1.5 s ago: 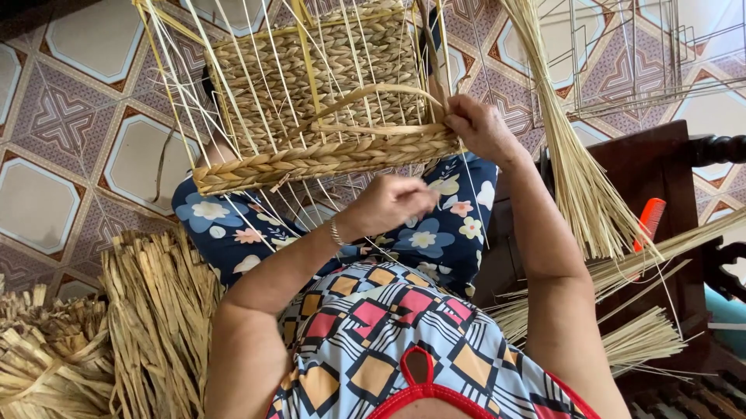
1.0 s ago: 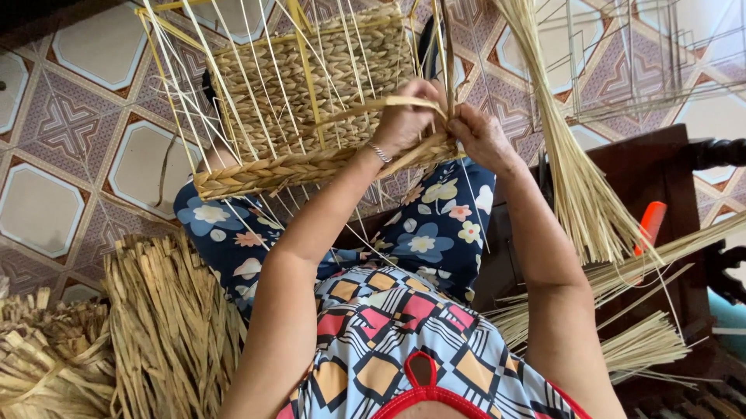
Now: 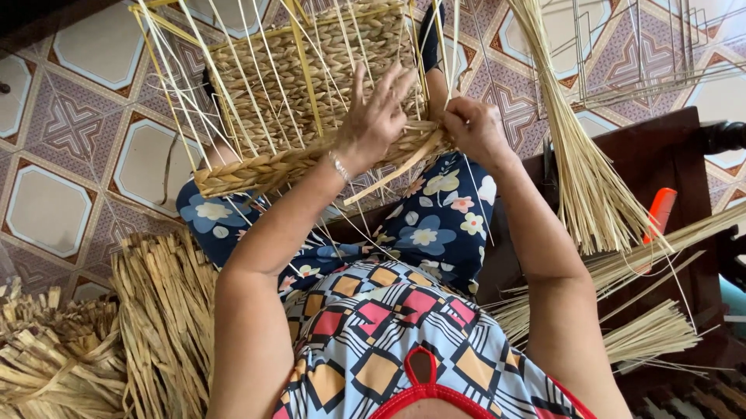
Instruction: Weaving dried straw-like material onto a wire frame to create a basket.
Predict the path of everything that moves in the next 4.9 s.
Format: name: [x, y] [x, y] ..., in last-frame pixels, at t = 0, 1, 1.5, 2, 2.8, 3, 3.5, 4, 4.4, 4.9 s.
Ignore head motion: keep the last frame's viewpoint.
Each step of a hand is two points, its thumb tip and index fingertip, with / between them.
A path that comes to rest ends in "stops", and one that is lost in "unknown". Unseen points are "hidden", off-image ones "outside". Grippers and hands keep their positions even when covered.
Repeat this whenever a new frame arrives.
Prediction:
dried straw strand: [390, 175] [410, 71] [398, 186] [405, 154] [389, 70] [376, 45] [280, 94] [383, 144] [374, 126] [381, 97]
left hand: [389, 124]/[397, 119] [420, 107]/[417, 114] [408, 129]/[397, 100] [385, 138]/[376, 129] [397, 102]/[394, 87] [407, 95]/[406, 90] [381, 123]/[379, 100] [363, 155]/[366, 141] [366, 125]/[363, 121] [382, 116]/[378, 122]
right hand: [440, 116]/[442, 121] [441, 120]/[441, 109] [423, 128]/[421, 127] [419, 109]/[433, 99] [420, 123]/[424, 122] [425, 121]/[427, 120] [408, 122]/[409, 126] [412, 105]/[408, 110] [393, 115]/[386, 109] [401, 116]/[399, 110]

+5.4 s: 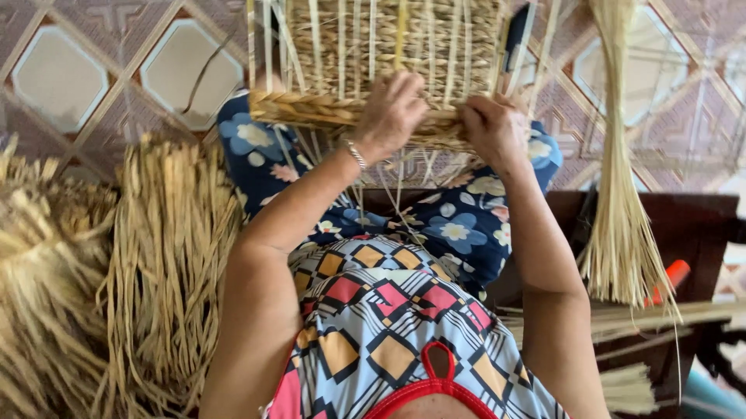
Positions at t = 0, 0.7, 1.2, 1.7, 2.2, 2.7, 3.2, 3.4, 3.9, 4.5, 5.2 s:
dried straw strand: hidden hidden [197, 166] [311, 136] [335, 125] [284, 127] [296, 134] [303, 149] [321, 179] [312, 172] [401, 46]
left hand: [429, 107]/[420, 107] [221, 123]/[217, 124] [191, 150]/[194, 151] [453, 119]/[449, 110] [465, 123]/[462, 125] [430, 110]/[429, 105] [445, 101]/[442, 91] [446, 93]/[445, 95] [435, 117]/[436, 76] [410, 173]/[408, 145] [436, 94]/[433, 99]
right hand: [464, 111]/[463, 111] [485, 109]/[486, 112] [484, 114]/[488, 114] [481, 128]/[488, 119] [481, 117]/[491, 114] [462, 120]/[461, 110] [469, 115]/[475, 114] [471, 110]/[477, 107] [460, 122]/[459, 124] [453, 98]/[450, 98] [455, 111]/[456, 111]

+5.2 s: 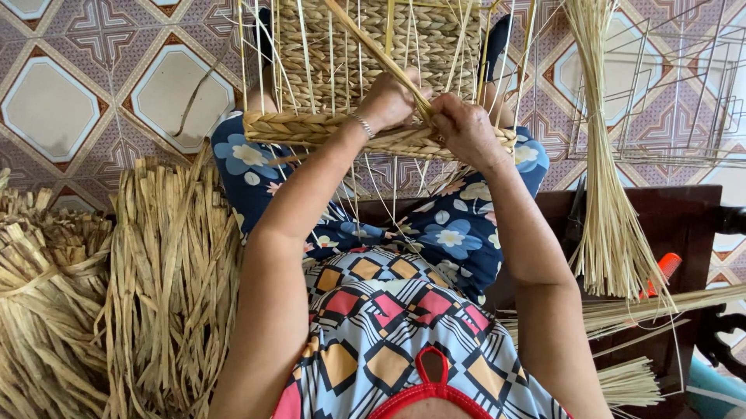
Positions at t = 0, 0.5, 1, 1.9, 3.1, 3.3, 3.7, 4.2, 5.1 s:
woven straw basket on wire frame: [379, 70] [385, 68] [395, 65] [382, 69] [377, 76] [375, 84] [374, 76] [368, 77] [369, 84]
dried straw strand: [379, 56] [352, 53] [284, 52] [293, 114] [260, 171] [281, 159] [358, 160] [335, 174] [273, 182]
left hand: [417, 100]/[414, 105] [415, 124]/[413, 123] [439, 79]/outside [395, 108]/[399, 100] [376, 125]/[371, 118] [362, 122]/[360, 117] [332, 171]/[319, 182] [215, 155]/[198, 149] [412, 114]/[404, 114]
right hand: [434, 115]/[435, 115] [426, 106]/[430, 109] [422, 112]/[422, 113] [411, 125]/[409, 113] [408, 112]/[414, 118] [411, 111]/[413, 112] [417, 96]/[421, 103] [421, 107]/[423, 98] [417, 125]/[420, 117]

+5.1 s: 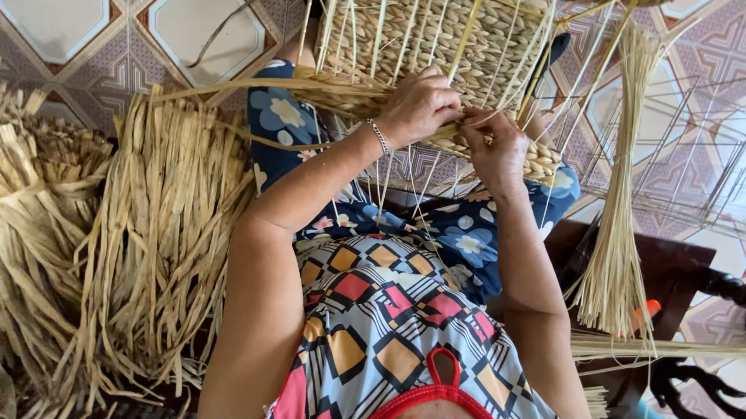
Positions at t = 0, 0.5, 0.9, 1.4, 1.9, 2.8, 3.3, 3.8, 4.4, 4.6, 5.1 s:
woven straw basket on wire frame: [429, 70] [438, 76] [439, 73] [440, 69] [445, 70] [437, 69] [445, 72] stops
dried straw strand: [303, 147] [299, 151] [308, 59] [459, 29] [446, 50] [357, 103] [347, 67] hidden hidden hidden hidden
dried straw strand: [291, 84] [277, 79] [298, 80] [319, 105] [290, 121] [258, 116] [304, 58] [380, 21] [330, 98] [270, 79] [260, 70]
left hand: [461, 112]/[453, 110] [431, 142]/[431, 122] [414, 79]/[418, 74] [444, 87]/[453, 64] [410, 93]/[412, 92] [321, 60]/[318, 71] [395, 126]/[387, 124] [418, 80]/[416, 76] [420, 121]/[425, 124] [442, 125]/[442, 126] [390, 98]/[377, 64]
right hand: [468, 125]/[474, 117] [467, 104]/[484, 86] [454, 117]/[450, 106] [461, 96]/[458, 104] [458, 106]/[458, 95] [427, 123]/[423, 108] [452, 101]/[452, 106] [450, 108]/[449, 116] [432, 101]/[435, 100] [433, 103]/[435, 109] [435, 99]/[436, 101]

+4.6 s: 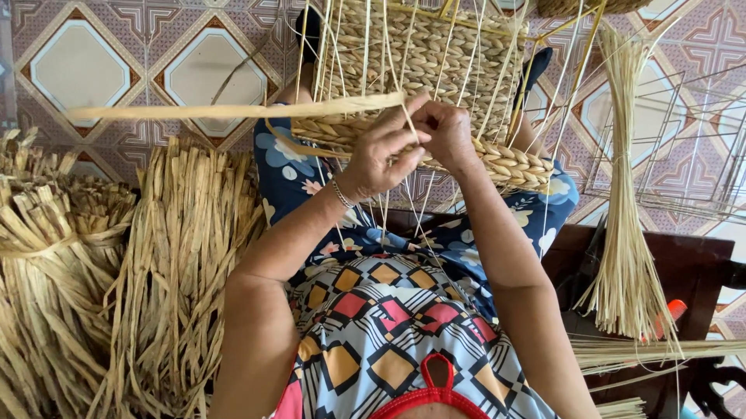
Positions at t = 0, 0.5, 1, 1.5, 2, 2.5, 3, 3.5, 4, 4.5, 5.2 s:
dried straw strand: [262, 111] [252, 103] [271, 112] [269, 126] [338, 67] [346, 76] [348, 64] [350, 51] [347, 116] [358, 118] [355, 127]
left hand: [418, 135]/[418, 136] [367, 115]/[351, 86] [361, 113]/[359, 116] [358, 115]/[347, 111] [418, 124]/[420, 117] [395, 91]/[396, 85] [385, 115]/[387, 117] [351, 111]/[344, 69] [311, 105]/[299, 87] [322, 108]/[304, 96] [321, 123]/[305, 130]
right hand: [416, 116]/[419, 122] [417, 113]/[419, 114] [415, 111]/[420, 108] [403, 124]/[398, 115] [420, 109]/[423, 113] [415, 108]/[413, 116] [403, 105]/[401, 97] [399, 117]/[395, 122] [474, 112]/[478, 101] [540, 115]/[565, 99] [547, 103]/[553, 88]

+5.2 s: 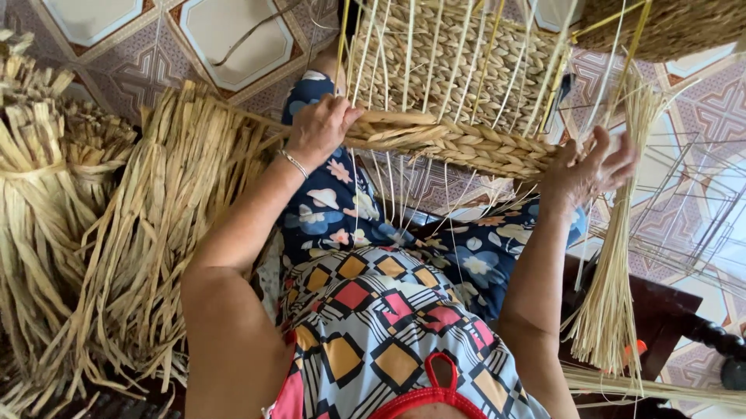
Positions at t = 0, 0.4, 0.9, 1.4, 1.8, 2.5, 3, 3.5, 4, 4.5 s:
woven straw basket on wire frame: [457, 86] [460, 91] [437, 92] [457, 99] [458, 82] [466, 85] [468, 79] [476, 72] [476, 82] [473, 80]
dried straw strand: [390, 118] [371, 110] [330, 99] [349, 97] [313, 73] hidden hidden hidden hidden hidden
dried straw strand: hidden hidden hidden [280, 122] [305, 91] [324, 93] [354, 41] [324, 22] [403, 102] [341, 105]
left hand: [358, 105]/[338, 108] [306, 96]/[299, 97] [223, 161]/[228, 164] [278, 135]/[281, 138] [444, 97]/[433, 93] [415, 149]/[404, 119] [433, 90]/[437, 77] [451, 70]/[443, 69] [420, 104]/[410, 67] [410, 150]/[393, 124]
right hand: [580, 136]/[591, 123] [455, 114]/[461, 97] [450, 105]/[453, 110] [466, 103]/[470, 99] [459, 117]/[463, 110] [457, 94]/[475, 66] [449, 105]/[447, 107] [455, 102]/[452, 107] [443, 112]/[437, 112] [436, 88]/[440, 87]

